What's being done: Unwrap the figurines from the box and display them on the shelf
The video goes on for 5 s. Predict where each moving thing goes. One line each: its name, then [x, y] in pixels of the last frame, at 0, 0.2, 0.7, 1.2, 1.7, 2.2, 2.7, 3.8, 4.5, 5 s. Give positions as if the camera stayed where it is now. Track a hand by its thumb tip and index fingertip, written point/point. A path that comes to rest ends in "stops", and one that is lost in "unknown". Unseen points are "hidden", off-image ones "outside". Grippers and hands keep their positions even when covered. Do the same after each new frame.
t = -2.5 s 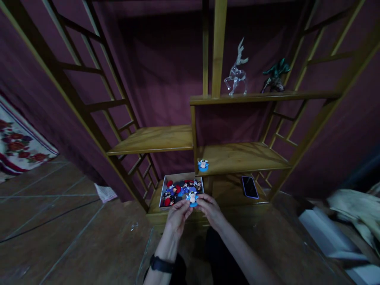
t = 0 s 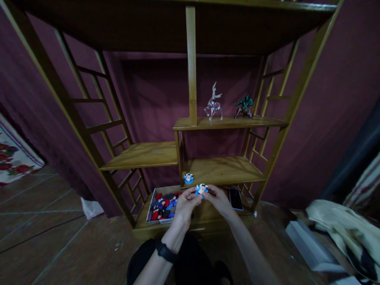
blue cartoon figurine on round base: [201, 190] [200, 183] [200, 175] [200, 169] [191, 166] [190, 167] hidden [189, 169] stops
left hand: [203, 197]/[199, 189] [202, 190]/[196, 183] [201, 180]/[195, 175] [200, 186]/[197, 181] [186, 202]/[185, 200] [181, 208]/[181, 205] [179, 212]/[178, 209] [175, 219]/[174, 215] [174, 221]/[173, 217] [171, 226]/[171, 222]
right hand: [204, 195]/[201, 189] [202, 188]/[200, 184] [202, 178]/[200, 174] [201, 171]/[200, 169] [189, 167]/[191, 166] [188, 168]/[189, 167] unknown

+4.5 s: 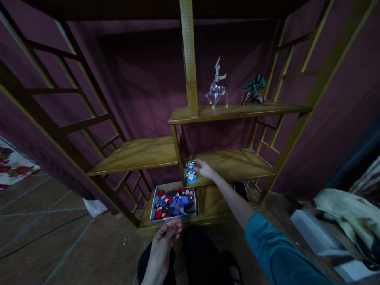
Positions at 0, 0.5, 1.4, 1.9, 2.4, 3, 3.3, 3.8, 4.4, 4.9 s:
left hand: [177, 226]/[177, 221] [175, 231]/[174, 225] [170, 234]/[169, 229] [167, 239]/[166, 233] [167, 240]/[166, 233] [165, 246]/[164, 239] [165, 245]/[164, 239] [165, 246]/[164, 239] [167, 243]/[166, 237] [164, 247]/[163, 240]
right hand: [193, 168]/[192, 163] [191, 179]/[189, 174] [196, 169]/[193, 165] [190, 169]/[190, 167] [191, 169]/[191, 167] [190, 168]/[191, 167] [190, 168]/[191, 167] [191, 168]/[191, 166] [195, 183]/[192, 175] [195, 182]/[193, 176]

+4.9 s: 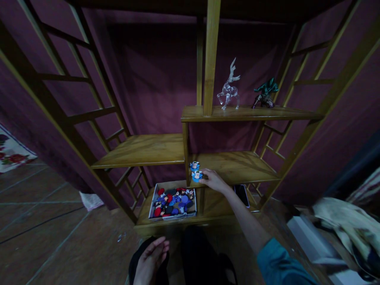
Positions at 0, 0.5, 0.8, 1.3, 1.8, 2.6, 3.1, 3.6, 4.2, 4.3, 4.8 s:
left hand: [165, 247]/[163, 239] [163, 247]/[163, 239] [161, 248]/[160, 242] [161, 249]/[161, 241] [161, 252]/[161, 244] [159, 255]/[158, 248] [164, 254]/[163, 247] [165, 255]/[164, 248] [156, 225]/[156, 220] [156, 214]/[157, 210] [150, 196]/[151, 194]
right hand: [199, 182]/[197, 175] [203, 170]/[199, 166] [199, 167]/[198, 161] [194, 168]/[194, 165] [195, 167]/[195, 164] [200, 167]/[199, 164] [200, 181]/[198, 174] [200, 181]/[198, 175] [197, 216]/[191, 215] [188, 223]/[181, 223] [168, 200]/[164, 196]

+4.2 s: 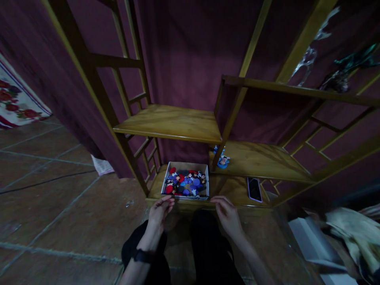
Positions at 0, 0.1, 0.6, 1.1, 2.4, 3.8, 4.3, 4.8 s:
round blue figurine base: hidden hidden hidden hidden hidden hidden [177, 173] [161, 169]
left hand: [171, 202]/[171, 196] [172, 191]/[172, 187] [165, 172]/[165, 171] [165, 172]/[166, 169] [166, 171]/[166, 168] [166, 171]/[166, 168] [174, 172]/[174, 170] [160, 171]/[159, 169]
right hand: [220, 202]/[214, 200] [207, 207]/[200, 205] [181, 179]/[177, 175] [192, 183]/[188, 182] [186, 184]/[183, 180] [184, 183]/[181, 181] [178, 173]/[180, 171] [173, 189]/[168, 186]

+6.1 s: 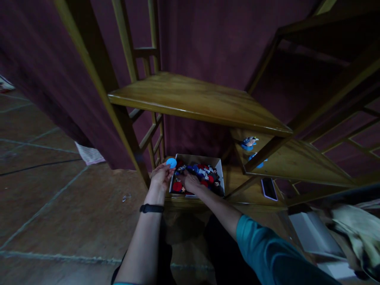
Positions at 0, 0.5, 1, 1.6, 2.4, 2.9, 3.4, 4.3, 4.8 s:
round blue figurine base: [171, 163] [173, 164] [182, 165] [184, 167] [183, 168] [181, 166] [180, 165] [182, 167] [192, 180]
small blue and white cartoon figure: hidden hidden [188, 162] [187, 162] [186, 164] [184, 162] [182, 160] [184, 162] [193, 174]
left hand: [171, 166]/[169, 163] [173, 167]/[172, 164] [182, 167]/[181, 166] [183, 166]/[182, 167] [181, 166]/[180, 168] [180, 166]/[178, 167] [178, 164]/[177, 166] [178, 168]/[178, 167] [190, 183]/[187, 176]
right hand: [182, 181]/[179, 179] [187, 180]/[186, 173] [188, 164]/[189, 160] [188, 163]/[189, 160] [185, 166]/[186, 162] [184, 165]/[185, 161] [182, 164]/[184, 158] [183, 166]/[183, 161] [197, 180]/[194, 170]

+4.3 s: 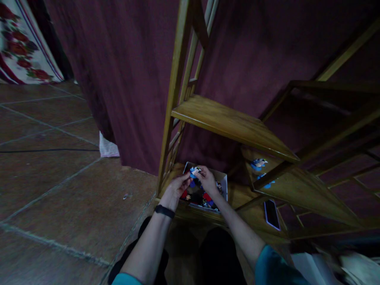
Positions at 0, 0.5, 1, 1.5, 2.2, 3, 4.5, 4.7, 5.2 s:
round blue figurine base: [194, 174] [204, 187] [230, 212] [268, 224] [330, 232] [362, 233] [350, 204] stops
small blue and white cartoon figure: [197, 170] [205, 182] [231, 204] [268, 215] [330, 225] [363, 227] [353, 200] stops
left hand: [191, 174]/[190, 173] [202, 189]/[200, 182] [225, 214]/[222, 206] [260, 227]/[256, 216] [348, 251]/[322, 223] outside/[357, 226] [355, 211]/[346, 198] stops
right hand: [196, 173]/[196, 168] [209, 187]/[207, 178] [237, 212]/[232, 205] [283, 228]/[271, 215] [345, 243]/[327, 219] [377, 238]/[354, 223] [372, 279]/[355, 268] [363, 283]/[346, 272] outside

